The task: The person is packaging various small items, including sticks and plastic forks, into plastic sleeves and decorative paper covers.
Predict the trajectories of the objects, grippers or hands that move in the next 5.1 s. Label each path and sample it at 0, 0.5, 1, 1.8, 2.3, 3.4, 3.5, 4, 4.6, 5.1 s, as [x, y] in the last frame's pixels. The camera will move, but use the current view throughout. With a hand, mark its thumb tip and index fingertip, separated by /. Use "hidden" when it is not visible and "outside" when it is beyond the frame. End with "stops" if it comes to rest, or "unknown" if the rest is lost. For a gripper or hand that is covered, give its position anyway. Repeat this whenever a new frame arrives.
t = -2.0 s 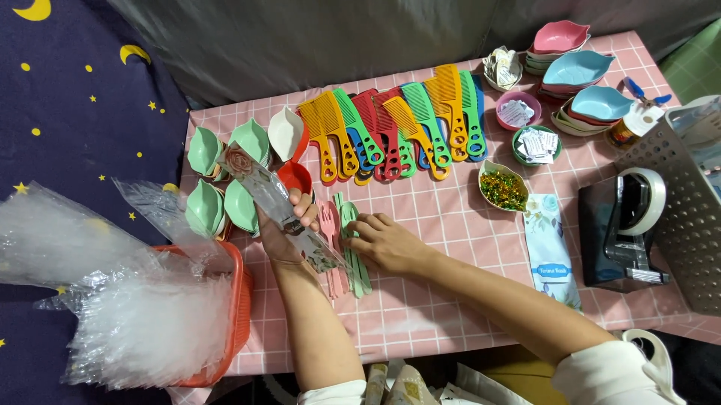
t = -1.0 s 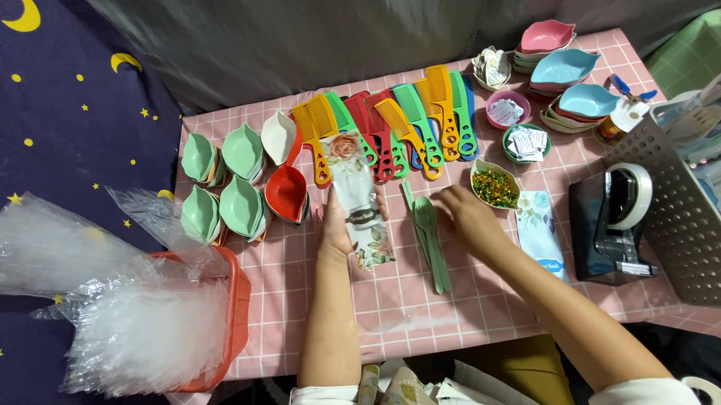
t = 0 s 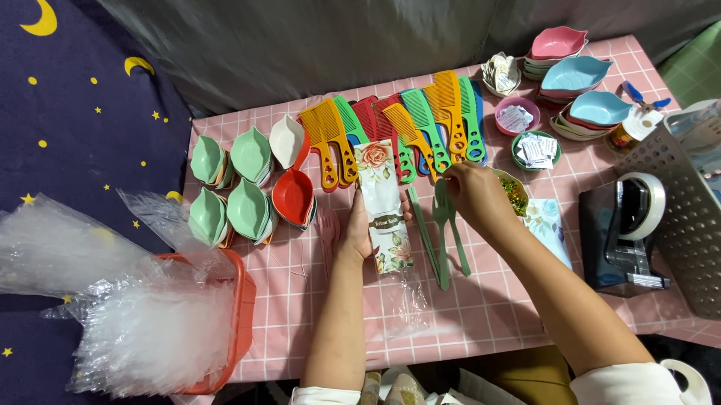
floral card in clear plastic sleeve: [384, 208] [402, 217] [409, 223] [409, 219] [406, 221] [393, 214] [392, 214] [394, 215] [409, 225] [412, 230]
green plastic spoon: [453, 226] [465, 137] [490, 139] [424, 179] [413, 189] [401, 220] [400, 219] [402, 219] [414, 231] [419, 235]
green plastic fork: [442, 243] [442, 243] [442, 243] [442, 243] [442, 243] [442, 243] [442, 243] [427, 247] [451, 132] [419, 178]
left hand: [359, 182]/[406, 192] [381, 190]/[418, 204] [393, 190]/[435, 220] [389, 184]/[435, 211] [387, 187]/[431, 212] [374, 186]/[415, 203] [374, 186]/[415, 201] [372, 183]/[416, 197] [390, 186]/[435, 216] [397, 186]/[440, 220]
right hand: [451, 182]/[444, 179] [510, 102]/[506, 96] [531, 91]/[527, 87] [440, 136]/[434, 119] [431, 148]/[422, 133] [426, 186]/[432, 189] [432, 198]/[440, 200] [429, 220]/[436, 214] [503, 95]/[493, 86] [443, 132]/[432, 120]

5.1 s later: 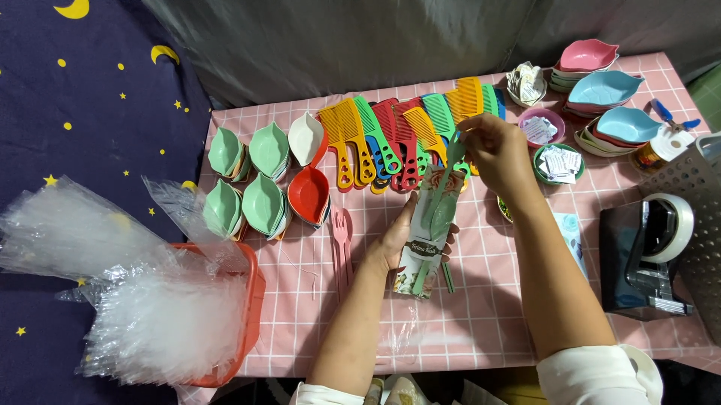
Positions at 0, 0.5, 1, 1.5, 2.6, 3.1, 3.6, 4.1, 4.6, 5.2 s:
floral card in clear plastic sleeve: [428, 234] [425, 230] [421, 229] [420, 228] [416, 226] [396, 213] [395, 213] [399, 217] stops
green plastic spoon: [435, 240] [430, 237] [427, 235] [423, 235] [419, 234] [400, 219] [399, 218] [403, 222] stops
green plastic fork: [444, 182] [431, 196] [420, 213] [419, 216] [414, 236] [395, 226] [395, 224] [400, 228] stops
pair of green chopsticks: [446, 270] [446, 270] [446, 270] [446, 270] [446, 270] [439, 245] [450, 226] [509, 203] [491, 212] [491, 212]
left hand: [417, 190]/[457, 227] [411, 187]/[453, 222] [406, 185]/[449, 221] [403, 182]/[449, 216] [404, 182]/[443, 211] [371, 175]/[415, 192] [368, 175]/[417, 192] [374, 177]/[425, 196] stops
right hand: [468, 138]/[458, 125] [445, 154]/[431, 144] [429, 171]/[417, 166] [429, 185]/[419, 172] [425, 193]/[418, 191] [435, 200]/[433, 198] [429, 185]/[433, 166] [492, 152]/[496, 119] [474, 162]/[474, 139] [477, 167]/[476, 144]

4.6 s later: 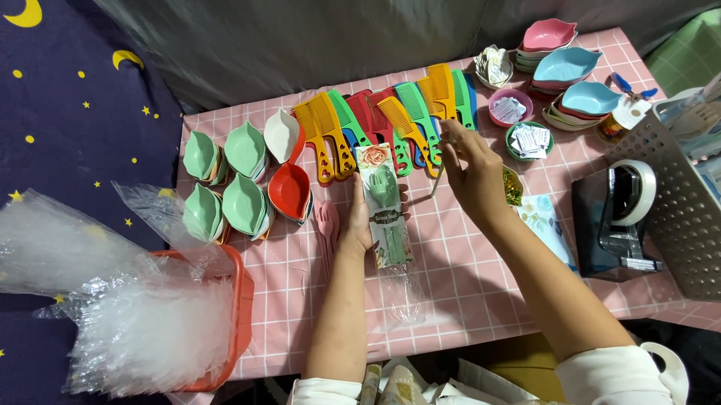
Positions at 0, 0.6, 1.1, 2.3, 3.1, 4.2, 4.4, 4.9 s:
floral card in clear plastic sleeve: [383, 207] [385, 207] [404, 216] [404, 216] [398, 215] [397, 216] [413, 176] [442, 155]
green plastic spoon: [388, 211] [389, 211] [406, 222] [409, 220] [401, 220] [401, 222] [415, 184] [441, 165]
green plastic fork: [384, 216] [386, 217] [401, 228] [405, 227] [399, 226] [397, 229] [411, 191] [436, 172]
pair of green chopsticks: [443, 166] [439, 168] [454, 102] [399, 184] [390, 213] [387, 220] [403, 181] [429, 160]
left hand: [353, 169]/[405, 185] [353, 170]/[406, 187] [385, 178]/[430, 202] [385, 170]/[433, 197] [370, 170]/[423, 193] [350, 178]/[392, 175] [397, 188]/[413, 186] [419, 209]/[428, 195]
right hand: [446, 143]/[444, 121] [450, 148]/[446, 126] [471, 70]/[479, 50] [401, 131]/[393, 125] [386, 166]/[381, 161] [393, 152]/[392, 145] [434, 100]/[432, 99] [475, 64]/[476, 63]

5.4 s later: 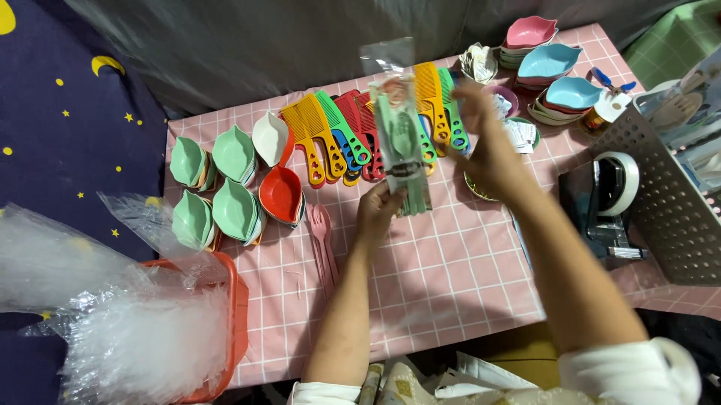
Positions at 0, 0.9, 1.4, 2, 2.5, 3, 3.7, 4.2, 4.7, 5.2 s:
floral card in clear plastic sleeve: [401, 146] [391, 149] [392, 150] [394, 151] [392, 163] [384, 189] [391, 191] [403, 188] [405, 193] [406, 200]
green plastic spoon: [407, 154] [396, 158] [396, 158] [400, 158] [397, 170] [390, 194] hidden hidden hidden hidden
green plastic fork: [403, 161] [393, 164] [394, 164] [396, 165] [395, 177] [388, 200] hidden hidden hidden hidden
pair of green chopsticks: [393, 154] [384, 157] [385, 156] [387, 158] [386, 170] [379, 198] hidden hidden hidden hidden
left hand: [405, 190]/[407, 186] [394, 190]/[393, 190] [397, 191]/[396, 189] [401, 188]/[401, 186] [380, 175]/[376, 158] [357, 151]/[356, 148] [378, 164]/[378, 160] [380, 177]/[376, 177] [384, 182]/[388, 177] [384, 190]/[390, 194]
right hand: [445, 147]/[453, 92] [417, 214]/[412, 177] [414, 211]/[409, 178] [406, 216]/[404, 183] [413, 223]/[406, 201] [405, 233]/[405, 224] [417, 149]/[415, 143] [428, 147]/[441, 138] [423, 180]/[423, 172] [419, 179]/[416, 188]

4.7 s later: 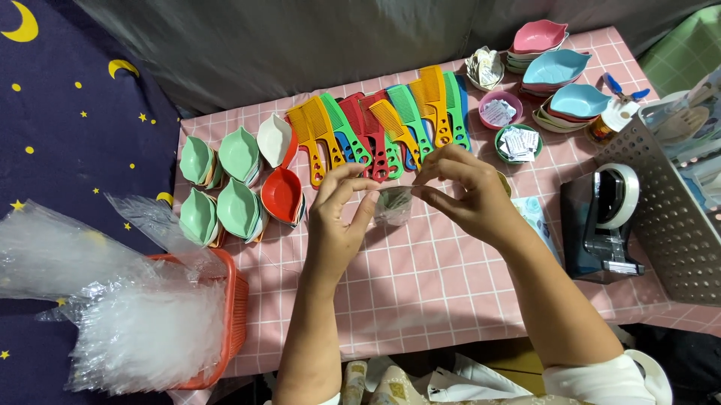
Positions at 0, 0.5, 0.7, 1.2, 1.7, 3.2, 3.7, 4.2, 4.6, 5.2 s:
floral card in clear plastic sleeve: [393, 204] [395, 210] [395, 208] [405, 211] [412, 183] [406, 183] [409, 185] [411, 181] [418, 174] [421, 173]
left hand: [373, 192]/[377, 187] [373, 199]/[379, 204] [369, 197]/[375, 198] [383, 241]/[399, 216] [419, 247]/[401, 199] [411, 239]/[397, 203] [414, 240]/[399, 203] [416, 237]/[402, 202] [423, 233]/[407, 196] [428, 237]/[412, 195]
right hand: [411, 191]/[411, 183] [408, 190]/[406, 198] [411, 187]/[409, 195] [427, 266]/[427, 265] [454, 239]/[449, 232] [625, 259]/[622, 262] [631, 271]/[629, 281] [627, 279]/[619, 279] [610, 283]/[609, 288] [455, 253]/[455, 250]

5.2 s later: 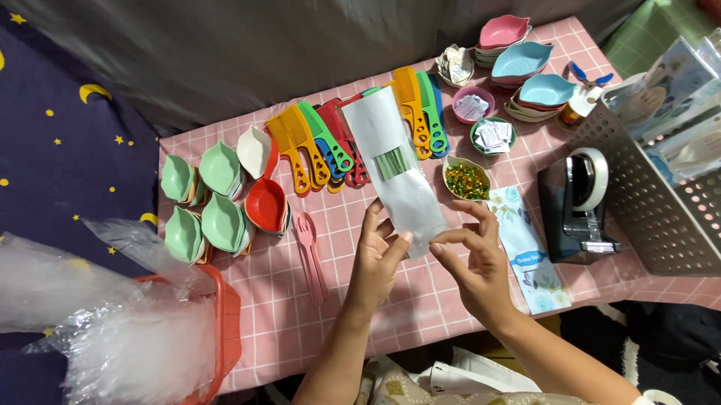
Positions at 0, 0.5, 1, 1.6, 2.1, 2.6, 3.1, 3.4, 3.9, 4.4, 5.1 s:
floral card in clear plastic sleeve: [395, 173] [393, 182] [401, 193] [413, 223] [377, 202] [353, 168] [359, 166] [356, 178] [338, 192] [341, 194] [345, 188]
green plastic spoon: hidden hidden hidden hidden [382, 207] [359, 171] [363, 171] [361, 182] [343, 192] [347, 194] [350, 190]
green plastic fork: hidden hidden hidden hidden [379, 211] [356, 176] [362, 177] [360, 187] [344, 198] [348, 200] [351, 194]
pair of green chopsticks: hidden hidden hidden hidden [371, 209] [350, 177] [353, 175] [352, 186] [336, 200] [340, 202] [343, 196]
left hand: [409, 234]/[390, 196] [407, 247]/[389, 206] [408, 258]/[395, 218] [381, 240]/[395, 220] [389, 218]/[383, 206] [379, 204]/[365, 182] [377, 206]/[371, 186] [356, 192]/[351, 182] [287, 171]/[287, 170] [294, 169]/[291, 175] [301, 171]/[299, 164]
right hand: [434, 248]/[435, 245] [425, 242]/[428, 240] [417, 241]/[445, 208] [438, 231]/[433, 232] [383, 180]/[386, 163] [386, 221]/[381, 207] [381, 219]/[379, 192] [380, 229]/[374, 205] [383, 232]/[370, 208] stops

